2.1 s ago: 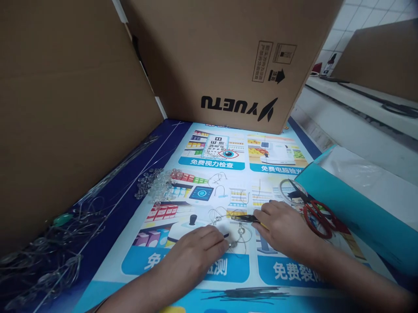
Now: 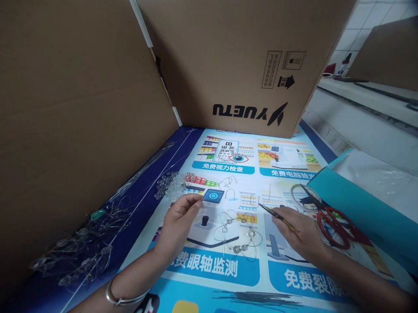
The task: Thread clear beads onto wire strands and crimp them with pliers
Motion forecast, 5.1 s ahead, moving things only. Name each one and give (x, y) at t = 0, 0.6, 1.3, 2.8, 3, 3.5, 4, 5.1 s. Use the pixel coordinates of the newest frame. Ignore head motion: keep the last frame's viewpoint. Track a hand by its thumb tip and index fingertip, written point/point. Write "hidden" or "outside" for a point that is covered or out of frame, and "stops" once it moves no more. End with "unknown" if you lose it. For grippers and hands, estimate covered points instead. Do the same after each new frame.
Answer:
yellow-handled pliers: (277, 216) (267, 223) (278, 212) (276, 212) (268, 216) (263, 215) (270, 215) (268, 219)
left hand: (200, 203)/(202, 198) (170, 184)/(172, 180) (198, 209)/(205, 205) (229, 197)/(226, 200) (235, 208)/(233, 211) (242, 216)/(240, 220) (251, 213)/(255, 224) (252, 218)/(253, 228)
right hand: (277, 222)/(273, 212) (273, 231)/(267, 221) (278, 217)/(274, 211) (279, 216)/(276, 219) (274, 221)/(270, 221) (266, 221)/(265, 223) (273, 221)/(269, 216) (270, 225)/(267, 219)

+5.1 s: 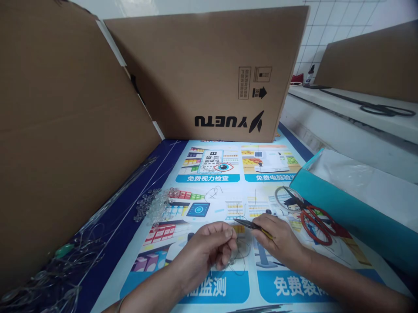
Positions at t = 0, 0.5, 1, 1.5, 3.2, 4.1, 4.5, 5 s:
yellow-handled pliers: (253, 226) (252, 227) (251, 229) (251, 229) (252, 227) (250, 234) (249, 232) (240, 223)
wire strand with clear beads: (238, 250) (238, 250) (238, 250) (238, 250) (238, 250) (238, 250) (238, 250) (221, 247)
left hand: (233, 228)/(235, 238) (229, 223)/(231, 235) (230, 225)/(227, 235) (227, 221)/(225, 234) (155, 196)/(168, 205) (235, 238)/(236, 256) (220, 225)/(222, 238) (201, 229)/(203, 233)
right hand: (254, 232)/(251, 226) (253, 233)/(252, 226) (253, 234)/(252, 228) (252, 235)/(251, 228) (254, 234)/(252, 229) (252, 241)/(249, 236) (252, 239)/(250, 232) (242, 230)/(243, 224)

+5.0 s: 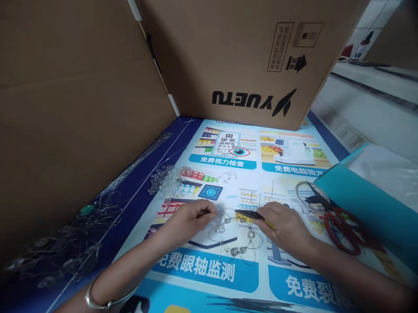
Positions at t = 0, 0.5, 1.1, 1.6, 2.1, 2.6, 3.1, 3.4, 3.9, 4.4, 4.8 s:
yellow-handled pliers: (255, 215) (251, 211) (246, 212) (246, 211) (245, 213) (245, 213) (246, 213) (245, 213) (248, 212) (249, 216) (261, 219)
left hand: (214, 214)/(215, 218) (213, 216)/(218, 218) (217, 215)/(219, 217) (217, 216)/(220, 217) (217, 217)/(220, 217) (219, 217)/(220, 217) (218, 218)/(221, 217) (222, 210)/(226, 208) (234, 211)/(238, 216) (231, 210)/(234, 214) (230, 210)/(230, 214)
right hand: (257, 222)/(258, 216) (253, 218)/(254, 212) (248, 217)/(251, 213) (248, 217)/(251, 213) (248, 218)/(251, 214) (248, 219)/(250, 213) (248, 218)/(251, 214) (248, 217)/(251, 213) (248, 218)/(250, 212) (250, 222)/(253, 217) (266, 224)/(270, 222)

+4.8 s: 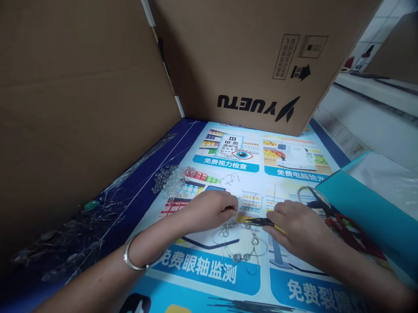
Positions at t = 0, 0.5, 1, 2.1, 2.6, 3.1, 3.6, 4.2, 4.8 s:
yellow-handled pliers: (263, 222) (256, 227) (253, 227) (253, 224) (253, 224) (259, 226) (258, 218) stops
right hand: (269, 227)/(273, 225) (258, 232)/(263, 229) (256, 232)/(261, 229) (255, 230)/(258, 228) (255, 229)/(258, 227) (262, 229)/(267, 229) (261, 222)/(264, 220) (258, 223)/(263, 222) (257, 223)/(263, 222)

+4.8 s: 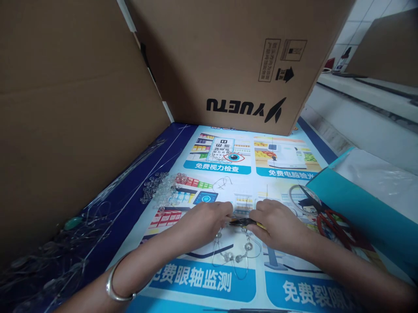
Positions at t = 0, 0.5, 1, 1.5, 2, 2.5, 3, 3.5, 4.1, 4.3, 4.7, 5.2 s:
yellow-handled pliers: (249, 222) (249, 221) (249, 222) (247, 225) (249, 224) (248, 223) (248, 223) (251, 224) (251, 225) (251, 225) (250, 224) (268, 229)
left hand: (223, 218)/(225, 222) (223, 219)/(225, 224) (224, 219)/(226, 223) (225, 220)/(226, 229) (227, 223)/(227, 229) (227, 224)/(226, 230) (229, 226)/(227, 232) (226, 226)/(226, 230) (226, 225)/(224, 230) (224, 225)/(225, 229) (224, 224)/(225, 230) (228, 225)/(226, 229)
right hand: (250, 226)/(256, 224) (250, 226)/(255, 224) (250, 226)/(255, 224) (251, 229)/(255, 228) (251, 229)/(255, 227) (251, 227)/(256, 228) (251, 227)/(256, 227) (253, 228)/(257, 225) (253, 229)/(256, 226) (252, 229)/(257, 226) (250, 229)/(256, 226) (271, 233)/(274, 230)

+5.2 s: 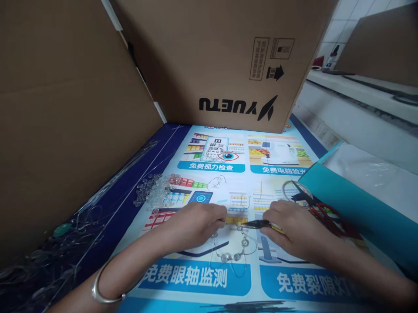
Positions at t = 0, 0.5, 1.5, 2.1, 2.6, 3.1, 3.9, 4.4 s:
yellow-handled pliers: (261, 224) (256, 226) (249, 235) (249, 234) (249, 234) (251, 233) (250, 231) (251, 228)
left hand: (222, 222)/(220, 226) (227, 223)/(226, 228) (228, 223)/(233, 225) (227, 223)/(233, 224) (228, 223)/(229, 226) stops
right hand: (264, 228)/(267, 225) (257, 229)/(263, 227) (252, 240)/(259, 238) (253, 239)/(259, 237) (253, 239)/(259, 237) (256, 237)/(260, 236) (254, 235)/(259, 233) (255, 233)/(260, 231)

